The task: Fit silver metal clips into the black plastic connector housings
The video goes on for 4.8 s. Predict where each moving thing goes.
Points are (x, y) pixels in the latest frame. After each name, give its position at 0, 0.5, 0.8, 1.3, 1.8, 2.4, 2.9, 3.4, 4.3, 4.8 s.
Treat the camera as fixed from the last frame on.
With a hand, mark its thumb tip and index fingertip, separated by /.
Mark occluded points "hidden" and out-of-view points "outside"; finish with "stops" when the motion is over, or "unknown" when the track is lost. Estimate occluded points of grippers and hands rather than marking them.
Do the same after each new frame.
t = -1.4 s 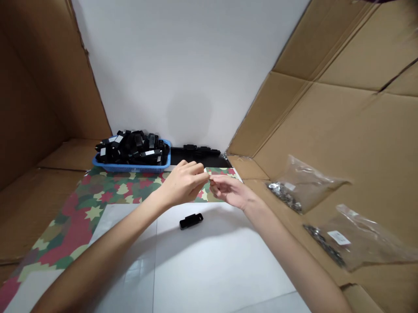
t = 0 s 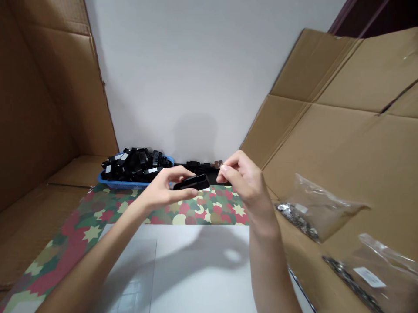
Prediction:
black plastic connector housing: (192, 183) (189, 181) (189, 182) (190, 181) (187, 182) (183, 191) (183, 191) (182, 191) (182, 180) (181, 180)
silver metal clip: (219, 164) (204, 176) (200, 179) hidden hidden hidden hidden hidden hidden hidden
left hand: (197, 190)/(197, 185) (183, 186)/(185, 177) (183, 187)/(184, 178) (184, 188)/(184, 179) (187, 187)/(189, 180) (185, 184)/(187, 188) (186, 184)/(186, 189) (189, 183)/(186, 193) (189, 180)/(186, 185) (189, 179)/(184, 184)
right hand: (222, 166)/(224, 174) (208, 175)/(212, 182) (205, 176)/(210, 183) (203, 179)/(202, 177) (199, 179)/(198, 178) (190, 192)/(192, 188) (190, 191)/(192, 188) (191, 191)/(194, 187) (189, 183)/(194, 180) (191, 181)/(196, 181)

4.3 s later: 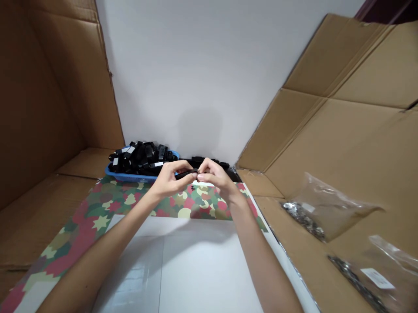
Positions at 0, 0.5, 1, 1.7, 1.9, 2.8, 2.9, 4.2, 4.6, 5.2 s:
black plastic connector housing: (188, 174) (187, 174) (221, 166) (229, 189) (233, 196) (238, 183) (236, 182) (210, 191) (212, 196) (211, 195)
silver metal clip: (193, 188) (193, 188) (193, 188) (203, 181) (219, 198) (221, 192) (216, 194) hidden hidden hidden
left hand: (196, 173)/(192, 178) (196, 173)/(191, 178) (193, 176)/(198, 177) (196, 181)/(202, 186) (207, 197)/(216, 202) (209, 201)/(222, 197) (210, 190)/(214, 193) (204, 193)/(207, 188) (208, 197)/(208, 190) (206, 197)/(208, 191)
right hand: (196, 176)/(201, 174) (198, 175)/(203, 175) (225, 168)/(230, 165) (243, 183)/(242, 180) (246, 189)/(247, 186) (252, 176)/(251, 174) (250, 175)/(249, 172) (202, 194)/(204, 185) (202, 195)/(208, 191) (202, 194)/(209, 191)

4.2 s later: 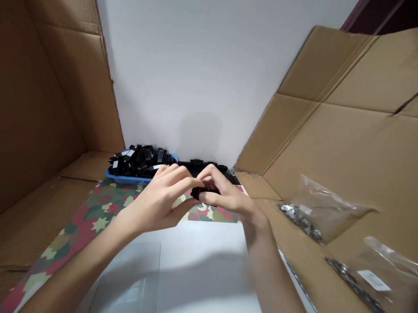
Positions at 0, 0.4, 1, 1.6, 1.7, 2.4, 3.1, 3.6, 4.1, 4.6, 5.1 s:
black plastic connector housing: (204, 192) (206, 197) (205, 197) (208, 194) (207, 194) (207, 196) (208, 190) (234, 176) (194, 260) (188, 252) (176, 244)
left hand: (198, 195)/(201, 190) (202, 198)/(202, 192) (200, 198)/(202, 192) (204, 200)/(193, 199) (205, 202)/(191, 199) (198, 198)/(190, 197) (196, 192)/(189, 191) (162, 285)/(161, 256) (159, 266)/(159, 241) (161, 266)/(160, 243) (158, 267)/(163, 240)
right hand: (196, 196)/(199, 187) (197, 197)/(203, 192) (196, 195)/(203, 193) (203, 194)/(205, 193) (201, 194)/(204, 194) (202, 194)/(203, 194) (200, 189)/(202, 189) (223, 165)/(226, 165) (183, 254)/(188, 252) (176, 254)/(182, 253) (168, 248)/(165, 245)

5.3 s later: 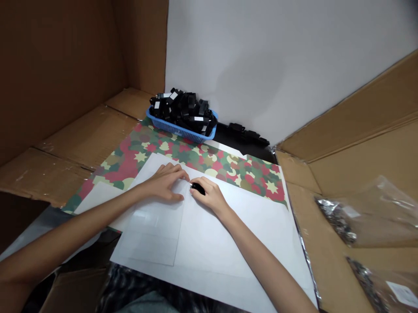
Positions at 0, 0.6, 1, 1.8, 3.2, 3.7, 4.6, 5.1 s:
black plastic connector housing: (199, 189) (197, 189) (195, 189) (196, 195) (193, 195) (199, 187) (221, 183) (226, 192)
small white label: hidden hidden hidden hidden hidden hidden (204, 182) (218, 192)
left hand: (181, 197)/(188, 182) (182, 186)/(186, 183) (185, 187)/(185, 185) (180, 189)/(182, 185) (183, 189)/(184, 186) (182, 188)/(185, 185) (216, 175)/(207, 179) (240, 195)/(225, 196)
right hand: (191, 189)/(188, 185) (190, 189)/(187, 186) (190, 189)/(185, 185) (188, 193)/(189, 189) (187, 192)/(186, 189) (193, 185)/(194, 182) (229, 157)/(214, 163) (243, 171)/(223, 173)

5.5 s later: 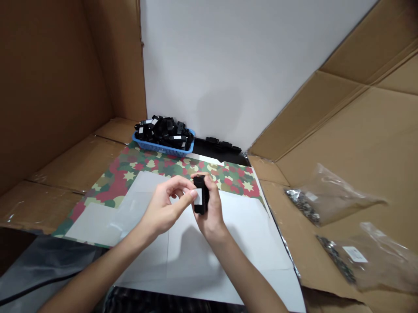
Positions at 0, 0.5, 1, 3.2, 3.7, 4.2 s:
black plastic connector housing: (201, 195) (202, 193) (201, 193) (178, 147) stops
small white label: (198, 197) (198, 194) (198, 194) (182, 145) stops
glossy label backing sheet: (144, 239) (144, 239) (144, 239) (132, 246) hidden hidden
large white paper sheets: (199, 240) (199, 240) (199, 240) (196, 243) (197, 229) (197, 218)
left hand: (201, 190)/(195, 194) (199, 189)/(191, 189) (198, 187)/(190, 185) (111, 267)/(107, 275) unknown

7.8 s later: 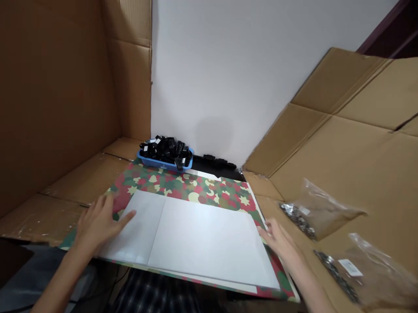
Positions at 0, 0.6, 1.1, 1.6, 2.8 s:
black plastic connector housing: (180, 162) (182, 154) (175, 144) hidden hidden
small white label: (184, 161) (180, 155) (174, 143) hidden hidden
glossy label backing sheet: (135, 226) (140, 219) stops
large white paper sheets: (193, 239) (186, 233) stops
blue basket of black housings: (165, 155) (165, 155) (165, 155) (164, 153) (219, 226)
left hand: (135, 208)/(121, 197) (150, 142)/(143, 142) (146, 140)/(146, 144) (146, 135)/(149, 143) (180, 189)/(185, 199)
right hand: (255, 225)/(261, 227) (181, 156)/(182, 156) (177, 139)/(180, 143) (189, 148)/(190, 153) (265, 217)/(262, 217)

